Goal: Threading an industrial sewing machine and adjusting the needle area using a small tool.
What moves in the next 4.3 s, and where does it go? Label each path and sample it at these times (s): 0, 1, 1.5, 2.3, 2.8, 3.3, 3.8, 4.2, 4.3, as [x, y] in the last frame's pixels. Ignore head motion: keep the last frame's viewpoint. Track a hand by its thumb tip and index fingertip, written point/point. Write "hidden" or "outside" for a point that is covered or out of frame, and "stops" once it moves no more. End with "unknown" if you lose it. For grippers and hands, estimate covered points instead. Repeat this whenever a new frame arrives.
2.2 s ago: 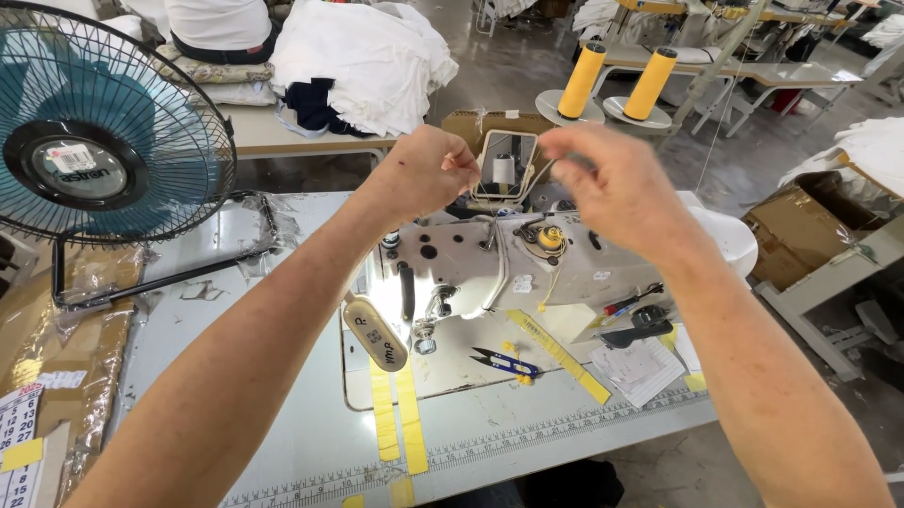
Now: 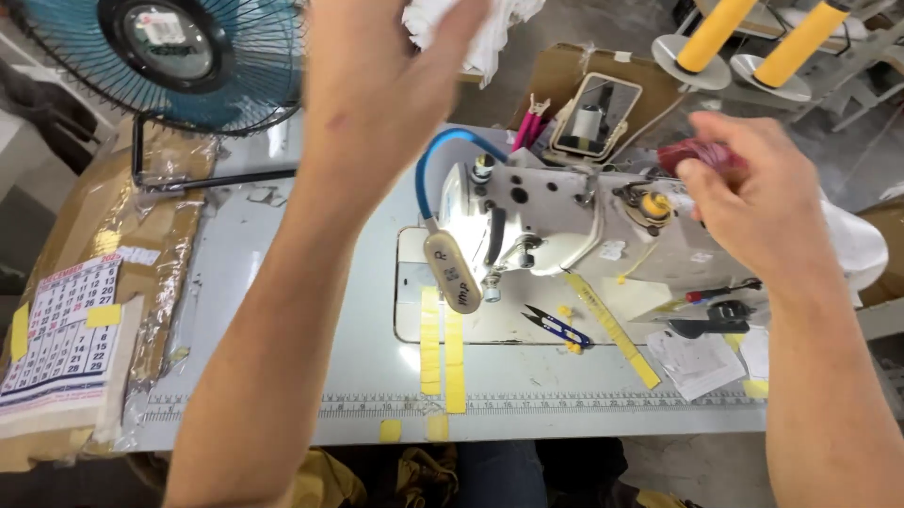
thin sewing thread: hidden hidden hidden hidden [428, 368] [423, 344] [441, 338] stops
left hand: [429, 17]/[435, 1] [427, 312]/[448, 288] [416, 291]/[428, 296] [426, 248]/[420, 256] [403, 372]/[399, 383] [392, 428]/[391, 434] [446, 332]/[447, 348] [432, 322]/[439, 328] [431, 323]/[436, 328]
right hand: [688, 170]/[688, 127] [516, 380]/[505, 367] [516, 380]/[506, 369] [507, 383]/[497, 373] [457, 379]/[447, 365] [440, 354]/[422, 343] [413, 420]/[392, 416] [450, 378]/[438, 366] [457, 378]/[446, 365]

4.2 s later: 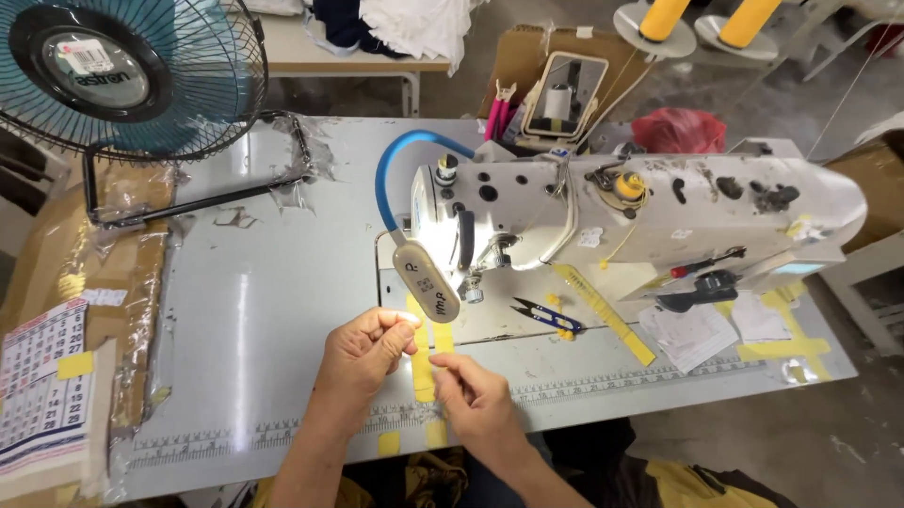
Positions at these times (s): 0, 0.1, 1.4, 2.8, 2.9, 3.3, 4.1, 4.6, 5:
blue thread snips: [548, 316] [548, 316] [548, 316] [548, 316] [548, 316] [548, 316] [548, 316] [544, 319] [568, 326]
thin sewing thread: [424, 343] [427, 344] [399, 346] [644, 335] [663, 327] [653, 327] [630, 328] [569, 329] [518, 330]
left hand: [411, 326]/[420, 330] [410, 327]/[417, 331] [330, 327]/[338, 331] [316, 336]/[309, 336] [319, 336]/[312, 337] unknown
right hand: [437, 379]/[425, 368] [445, 378]/[433, 366] [459, 380]/[452, 365] [651, 339]/[650, 332] [667, 334]/[666, 326] [779, 331]/[777, 326] [644, 338]/[644, 326] [557, 346]/[551, 317] [571, 347]/[571, 338]

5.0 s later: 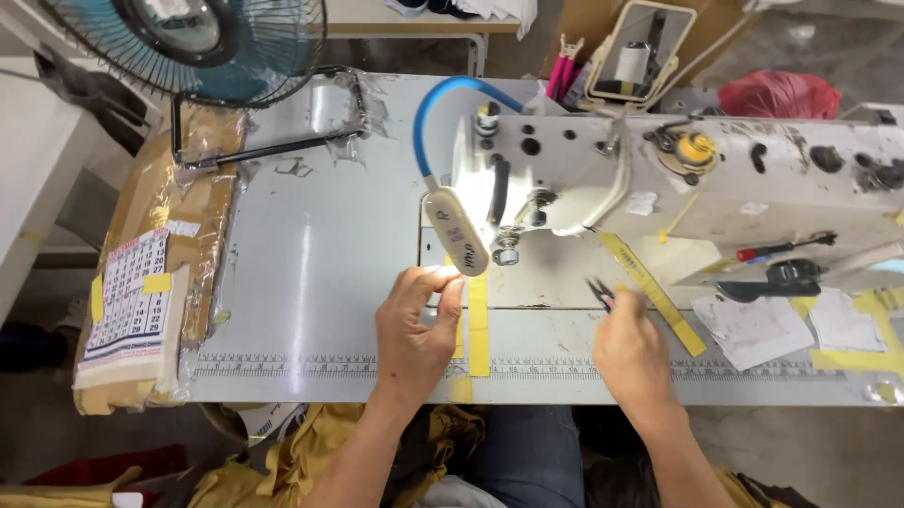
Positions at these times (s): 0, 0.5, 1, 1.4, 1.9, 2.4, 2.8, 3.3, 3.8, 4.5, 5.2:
blue thread snips: [610, 299] [496, 316] [498, 302] [515, 281] [511, 270] [499, 284] [491, 283] [494, 269] [509, 289] [505, 294] [592, 318]
thin sewing thread: [546, 285] [477, 278] [487, 273] [484, 255] [479, 262] [481, 270] [481, 268] [481, 266] [481, 263] [475, 246] hidden
left hand: [457, 287]/[461, 280] [474, 283]/[485, 300] [487, 284]/[490, 305] [482, 275]/[480, 249] [476, 268]/[484, 271] [480, 267]/[491, 277] [461, 269]/[475, 271] [474, 267]/[477, 254] [473, 267]/[475, 255] [479, 260]/[461, 247] [484, 262]/[463, 238]
right hand: [610, 319]/[611, 310] [502, 305]/[480, 325] [495, 293]/[489, 324] [505, 285]/[508, 328] [508, 273]/[487, 300] [501, 272]/[472, 288] [499, 258]/[472, 289] [497, 278]/[470, 284] [514, 275]/[479, 279] [511, 308]/[486, 316] [590, 329]/[588, 308]

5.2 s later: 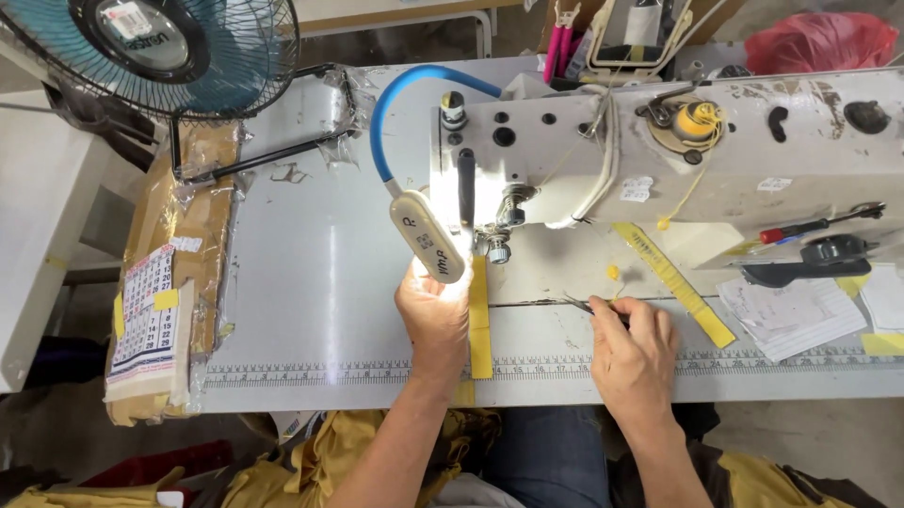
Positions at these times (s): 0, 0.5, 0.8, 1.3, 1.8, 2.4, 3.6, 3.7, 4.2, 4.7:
blue thread snips: [600, 310] [510, 316] [495, 296] [489, 285] [482, 277] [490, 290] [623, 314] [633, 316] [618, 318] [629, 326]
thin sewing thread: hidden hidden hidden hidden hidden hidden hidden hidden [487, 258] [473, 278]
left hand: [476, 262]/[453, 237] [437, 271]/[442, 260] [435, 270]/[442, 265] [445, 269]/[450, 266] [453, 274]/[452, 279] [471, 272]/[451, 242] [470, 251]/[491, 235] [475, 245]/[485, 236] [466, 264]/[476, 269] [462, 294]/[455, 314]
right hand: [600, 322]/[596, 300] [501, 327]/[480, 328] [486, 284]/[458, 292] [490, 273]/[461, 280] [491, 280]/[463, 282] [499, 279]/[470, 290] [632, 329]/[644, 313] [644, 327]/[658, 315] [646, 326]/[651, 317] [629, 317]/[647, 309]

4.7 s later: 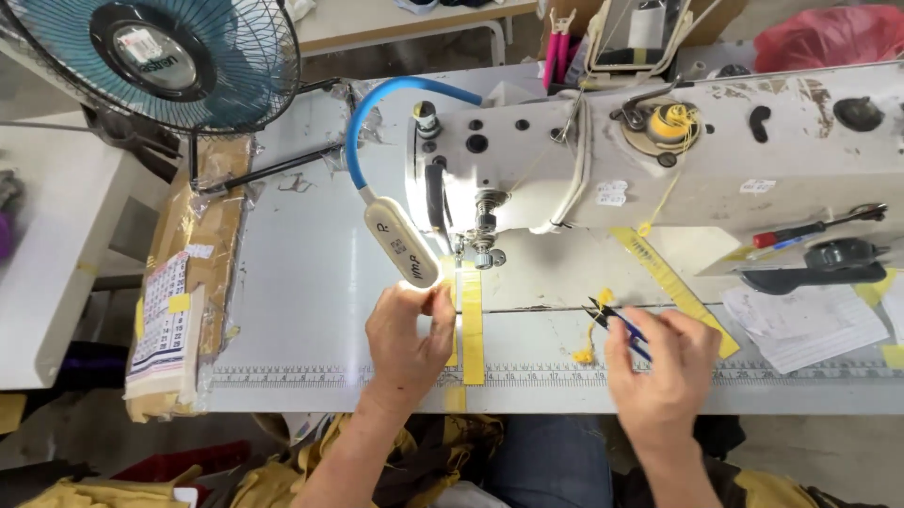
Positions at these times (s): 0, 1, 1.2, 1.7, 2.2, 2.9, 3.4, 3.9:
blue thread snips: [621, 326] [621, 327] [621, 327] [621, 327] [621, 327] [631, 330] [621, 328] [473, 274]
thin sewing thread: [451, 275] [462, 239] [467, 244] [451, 235] [455, 265] [430, 249] [438, 244] [431, 255]
left hand: [440, 292]/[432, 311] [365, 289]/[361, 274] [366, 289]/[364, 274] [386, 279]/[387, 266] [433, 274]/[427, 263] [424, 263]/[415, 268] [425, 255]/[406, 245] [421, 259]/[410, 246]
right hand: [612, 315]/[629, 307] [443, 237]/[456, 239] [475, 252]/[480, 243] [466, 224]/[461, 243] [505, 277]/[500, 274] [643, 353]/[644, 333] [613, 358]/[626, 329] [481, 288]/[453, 307]

